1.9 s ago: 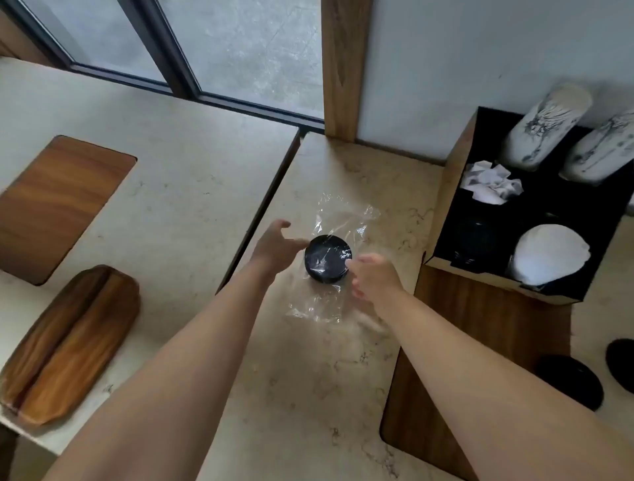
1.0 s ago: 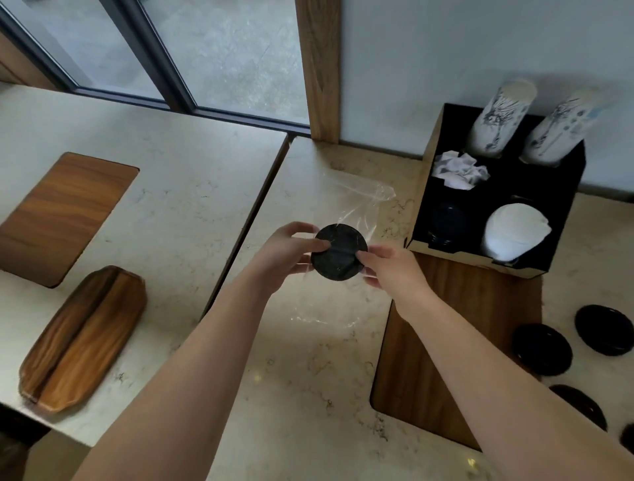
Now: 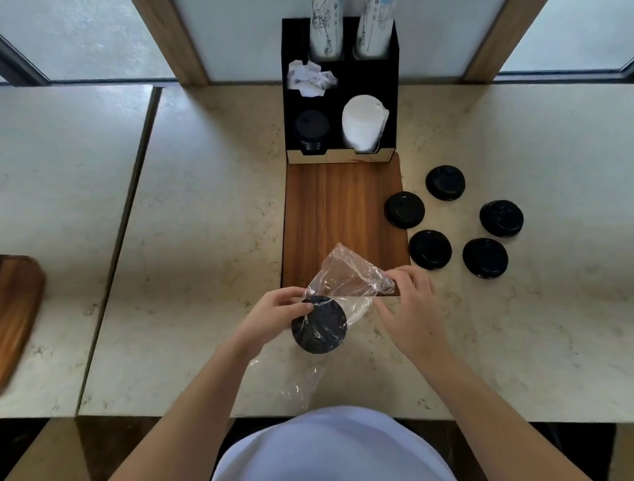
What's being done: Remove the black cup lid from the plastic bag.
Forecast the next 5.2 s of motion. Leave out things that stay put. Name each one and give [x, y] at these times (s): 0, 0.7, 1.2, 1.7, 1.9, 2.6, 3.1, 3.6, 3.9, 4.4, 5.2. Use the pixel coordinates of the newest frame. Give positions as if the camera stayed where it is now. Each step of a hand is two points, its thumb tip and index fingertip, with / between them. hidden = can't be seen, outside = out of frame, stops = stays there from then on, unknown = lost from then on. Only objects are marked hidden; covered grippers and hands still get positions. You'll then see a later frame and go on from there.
clear plastic bag: [319, 315] [305, 326] [306, 322] [304, 321] [304, 321] [302, 315] [301, 312] [299, 318] [301, 320] [312, 287] [319, 300]
stack of black cup lids: [319, 324] [305, 338] [302, 334] [302, 331] [303, 330] [293, 329] [294, 328] [286, 335] [290, 335] [297, 310] [304, 321]
left hand: [311, 307]/[318, 299] [310, 322]/[317, 304] [328, 271]/[334, 273] [324, 264]/[329, 270] [325, 261]/[329, 269] [307, 262]/[308, 271] [317, 268]/[310, 272] [324, 295]/[324, 296] [326, 292]/[326, 298] [322, 248]/[300, 238] [326, 267]/[327, 288]
right hand: [377, 300]/[385, 279] [342, 294]/[347, 288] [339, 283]/[352, 263] [328, 268]/[334, 264] [330, 267]/[332, 265] [345, 250]/[349, 253] [340, 274]/[346, 275] [360, 274]/[365, 279] [352, 260]/[361, 261] [367, 254]/[361, 263] [376, 245]/[379, 231]

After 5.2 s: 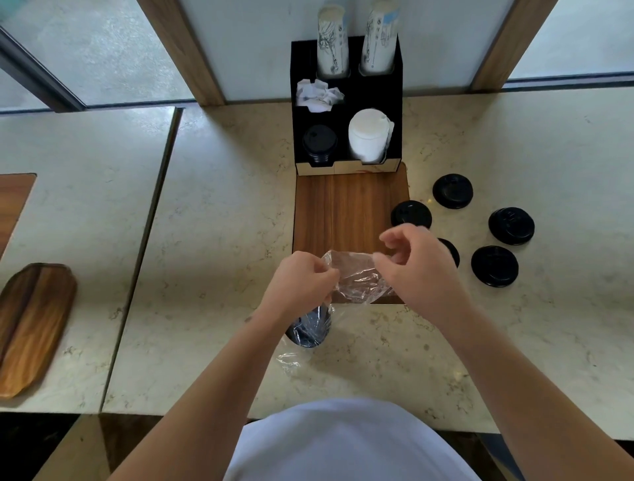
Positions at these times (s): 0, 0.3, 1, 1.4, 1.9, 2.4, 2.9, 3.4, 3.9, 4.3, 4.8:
clear plastic bag: [322, 305] [317, 312] [330, 310] [339, 313] [329, 302] [311, 277] [327, 277] [331, 279] [332, 272] [330, 276] [335, 281]
stack of black cup lids: [308, 325] [307, 325] [315, 321] [323, 326] [312, 315] [302, 285] [327, 277] [330, 280] [331, 270] [328, 269] [335, 265]
left hand: [330, 274]/[331, 295] [331, 273]/[332, 293] [302, 333]/[293, 290] [312, 324]/[304, 317] [299, 325]/[297, 318] [288, 299]/[285, 304] [318, 334]/[317, 321] [335, 309]/[335, 282] [330, 309]/[338, 294] [329, 287]/[331, 258] [344, 291]/[339, 253]
right hand: [376, 253]/[380, 239] [354, 270]/[346, 278] [376, 292]/[375, 283] [381, 307]/[375, 300] [389, 290]/[385, 287] [382, 278]/[393, 277] [327, 292]/[331, 285] [327, 298]/[334, 272] [332, 306]/[330, 285] [339, 302]/[335, 297] [338, 290]/[336, 285]

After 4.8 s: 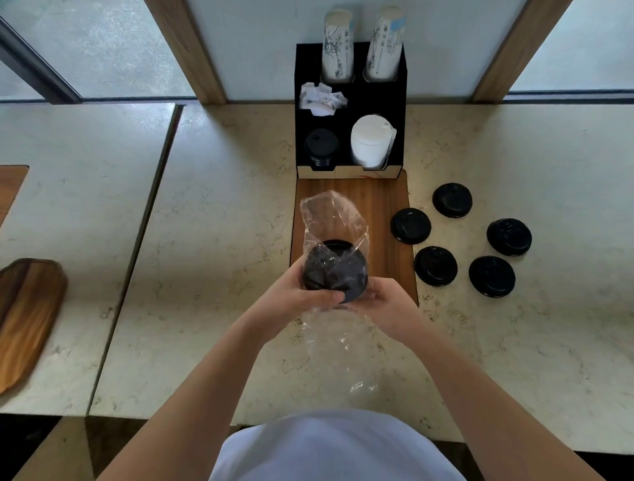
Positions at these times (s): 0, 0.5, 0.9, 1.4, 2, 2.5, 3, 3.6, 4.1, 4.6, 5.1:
clear plastic bag: [335, 288] [329, 293] [323, 298] [315, 297] [303, 294] [271, 298] [244, 306] [280, 267] [282, 274] [279, 256] [275, 242]
stack of black cup lids: [335, 272] [329, 270] [328, 272] [328, 277] [326, 246] [303, 222] [280, 223] [356, 173] [357, 208] [353, 175] [343, 143]
left hand: [344, 299]/[339, 260] [328, 299]/[327, 269] [324, 302]/[323, 276] [317, 306]/[320, 282] [307, 296]/[309, 269] [270, 297]/[269, 272] [245, 296]/[244, 277] [270, 263]/[270, 253] [274, 262]/[271, 255] [268, 239]/[265, 238] [267, 223]/[265, 221]
right hand: [337, 297]/[335, 292] [374, 245]/[375, 217] [331, 247]/[335, 228] [335, 265]/[330, 249] [337, 224]/[339, 221] [316, 205]/[321, 204] [295, 214]/[296, 216] [369, 172]/[350, 170] [376, 183]/[331, 189] [368, 153]/[332, 162] [361, 121]/[316, 137]

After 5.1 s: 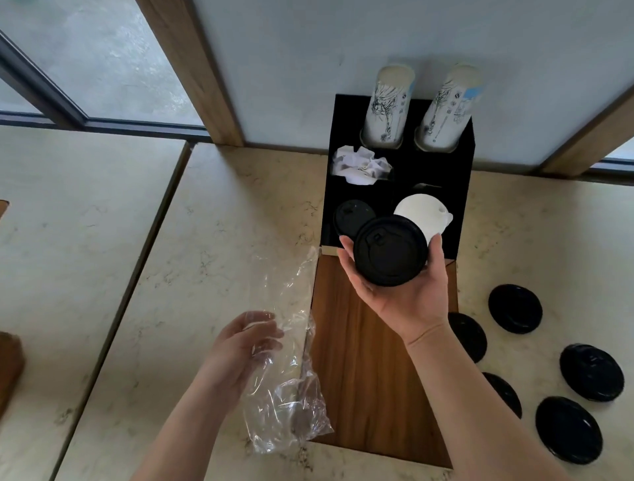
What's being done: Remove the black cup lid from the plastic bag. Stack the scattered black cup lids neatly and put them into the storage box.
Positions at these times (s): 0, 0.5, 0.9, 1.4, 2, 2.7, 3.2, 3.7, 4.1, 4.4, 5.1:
clear plastic bag: [284, 355] [289, 334] [289, 309] [294, 308] [282, 328] [228, 404] [187, 380] [185, 375] [191, 375] [194, 375] [189, 370]
stack of black cup lids: [390, 251] [367, 237] [353, 206] [354, 214] stops
left hand: [277, 328]/[275, 321] [277, 308]/[277, 301] [278, 287]/[278, 281] [283, 287]/[283, 281] [270, 303]/[270, 295] [187, 479]/[188, 449] [120, 444]/[106, 435] [169, 414]/[137, 397] [189, 435]/[177, 397] [192, 440]/[181, 398] [406, 477]/outside
right hand: [421, 231]/[354, 234] [343, 243]/[356, 216] [342, 237]/[348, 181] [339, 243]/[349, 190] [295, 257]/[328, 243] [247, 321]/[257, 323] [226, 326]/[256, 319] [175, 354]/[168, 331] [184, 355]/[184, 318] [180, 354]/[183, 313] [416, 461]/[408, 464]

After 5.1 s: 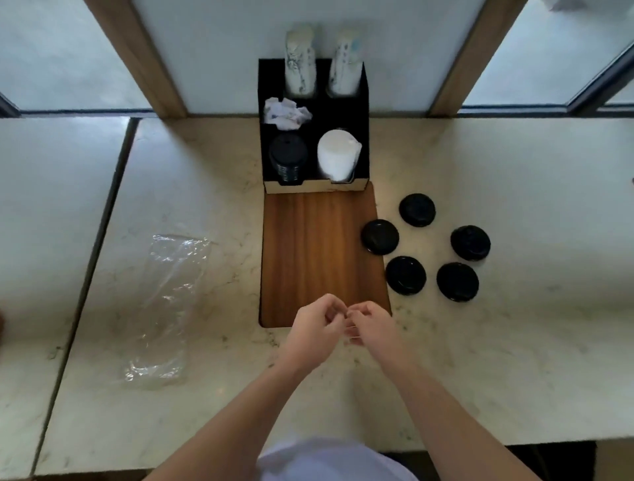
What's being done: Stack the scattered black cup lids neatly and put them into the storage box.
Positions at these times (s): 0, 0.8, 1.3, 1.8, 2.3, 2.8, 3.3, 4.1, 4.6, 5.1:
black cup lid: [405, 275] [406, 275] [403, 274] [375, 229] [377, 237] [376, 240] [376, 242] [402, 203] [411, 211] [412, 215]
black cup lid: [471, 243] [471, 243] [471, 243] [471, 243] [471, 243] [468, 242] [445, 226] hidden hidden hidden
black cup lid: [458, 282] [462, 279] [466, 279] [457, 257] [472, 235] [469, 237] [446, 220] [423, 208] hidden hidden
left hand: [342, 313]/[350, 315] [420, 287]/[417, 253] [419, 284]/[410, 247] [397, 239]/[366, 200] [397, 247]/[369, 212] [393, 250]/[377, 220] [399, 254]/[377, 224] [423, 214]/[403, 189] [427, 217]/[417, 194] [428, 219]/[422, 194]
right hand: [352, 310]/[346, 313] [439, 288]/[459, 264] [448, 282]/[476, 264] [439, 261]/[468, 240] [457, 240]/[482, 223] [455, 245]/[471, 225] [431, 228]/[445, 208] [400, 224]/[426, 188] [410, 229]/[428, 191] [413, 231]/[430, 193]

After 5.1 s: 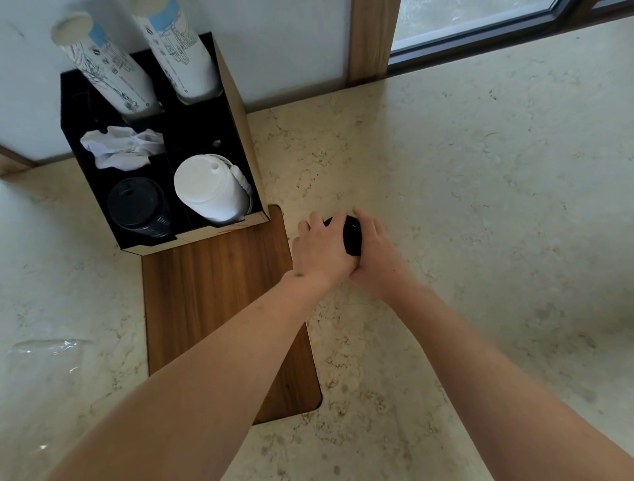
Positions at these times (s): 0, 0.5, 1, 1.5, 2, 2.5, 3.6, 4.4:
black cup lid: [342, 236] [331, 239] [303, 271] [301, 280] [234, 303] [160, 299] [87, 318] [114, 203]
left hand: [354, 249]/[343, 212] [322, 245]/[316, 251] [300, 279]/[286, 280] [297, 286]/[287, 286] [220, 306]/[227, 299] [140, 310]/[144, 295] [84, 322]/[96, 258] [85, 210]/[107, 213]
right hand: [341, 265]/[356, 207] [316, 262]/[342, 217] [292, 299]/[310, 247] [308, 267]/[324, 253] [234, 294]/[253, 290] [161, 298]/[178, 270] [92, 291]/[73, 316] [121, 196]/[128, 197]

